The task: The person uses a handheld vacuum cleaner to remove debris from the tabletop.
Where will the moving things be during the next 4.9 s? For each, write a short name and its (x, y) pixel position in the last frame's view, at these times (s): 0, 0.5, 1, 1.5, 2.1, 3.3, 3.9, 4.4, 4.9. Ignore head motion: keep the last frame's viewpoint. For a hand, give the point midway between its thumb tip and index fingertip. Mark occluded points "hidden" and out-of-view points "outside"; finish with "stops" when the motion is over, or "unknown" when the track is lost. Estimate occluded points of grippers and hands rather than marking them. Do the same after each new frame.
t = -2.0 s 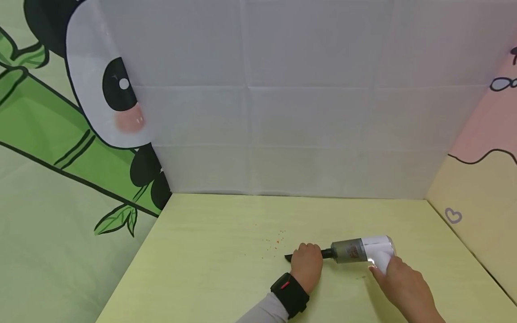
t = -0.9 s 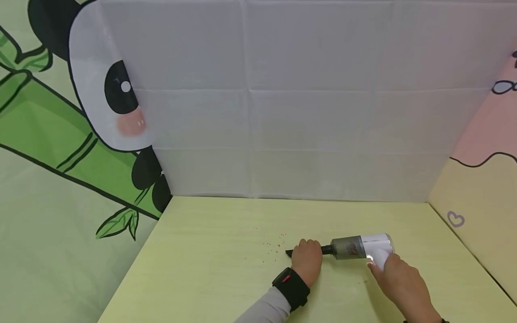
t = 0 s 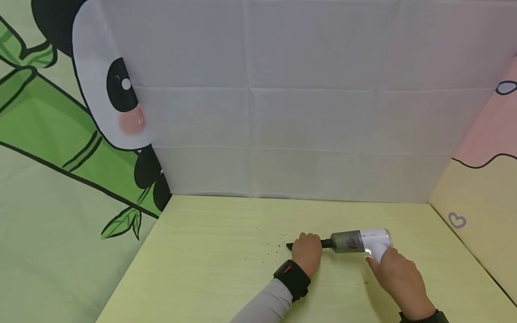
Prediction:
white handheld vacuum cleaner: (352, 241) (351, 238) (350, 229) (350, 225) (350, 223) (347, 222) (346, 225) (346, 227) (347, 230)
left hand: (306, 246) (306, 243) (307, 235) (308, 232) (308, 229) (305, 228) (304, 230) (304, 233) (304, 236)
right hand: (370, 260) (368, 257) (366, 245) (366, 240) (365, 238) (362, 237) (362, 241) (362, 243) (363, 246)

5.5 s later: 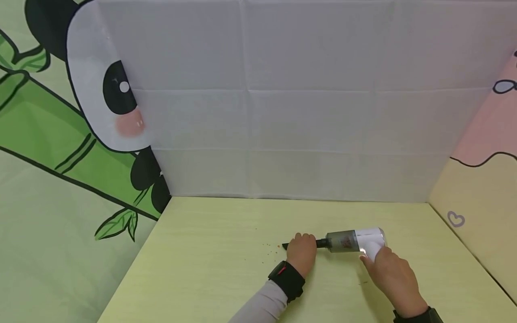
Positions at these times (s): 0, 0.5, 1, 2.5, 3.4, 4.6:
white handheld vacuum cleaner: (347, 241) (348, 241) (347, 244) (346, 260) (344, 244) (345, 240)
left hand: (302, 245) (303, 245) (301, 249) (298, 263) (298, 249) (300, 246)
right hand: (365, 260) (365, 258) (364, 261) (363, 281) (361, 262) (362, 259)

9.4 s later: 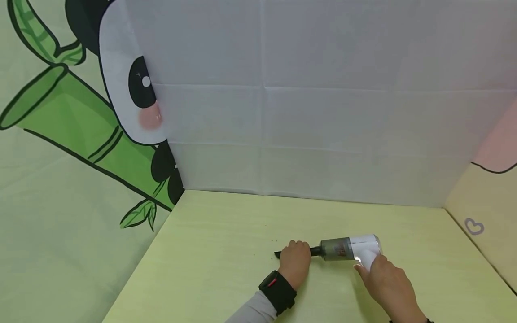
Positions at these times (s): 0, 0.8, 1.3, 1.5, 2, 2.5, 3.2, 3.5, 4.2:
white handheld vacuum cleaner: (342, 249) (341, 251) (347, 245) (346, 239) (346, 238) (344, 233) (341, 229) (340, 226) (336, 223)
left hand: (296, 253) (295, 256) (301, 249) (301, 244) (301, 243) (302, 239) (299, 234) (298, 232) (295, 229)
right hand: (359, 268) (358, 270) (364, 264) (361, 258) (361, 258) (360, 252) (357, 246) (355, 243) (350, 240)

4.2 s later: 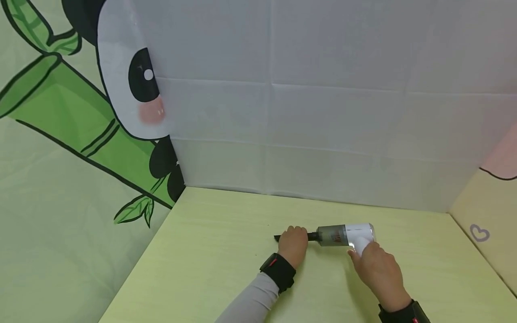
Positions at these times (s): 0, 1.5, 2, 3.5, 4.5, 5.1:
white handheld vacuum cleaner: (338, 235) (328, 223) (343, 241) (365, 249) (384, 252) (400, 248)
left hand: (294, 238) (287, 227) (297, 244) (314, 246) (331, 247) (348, 242)
right hand: (352, 256) (341, 242) (358, 261) (382, 270) (399, 276) (414, 270)

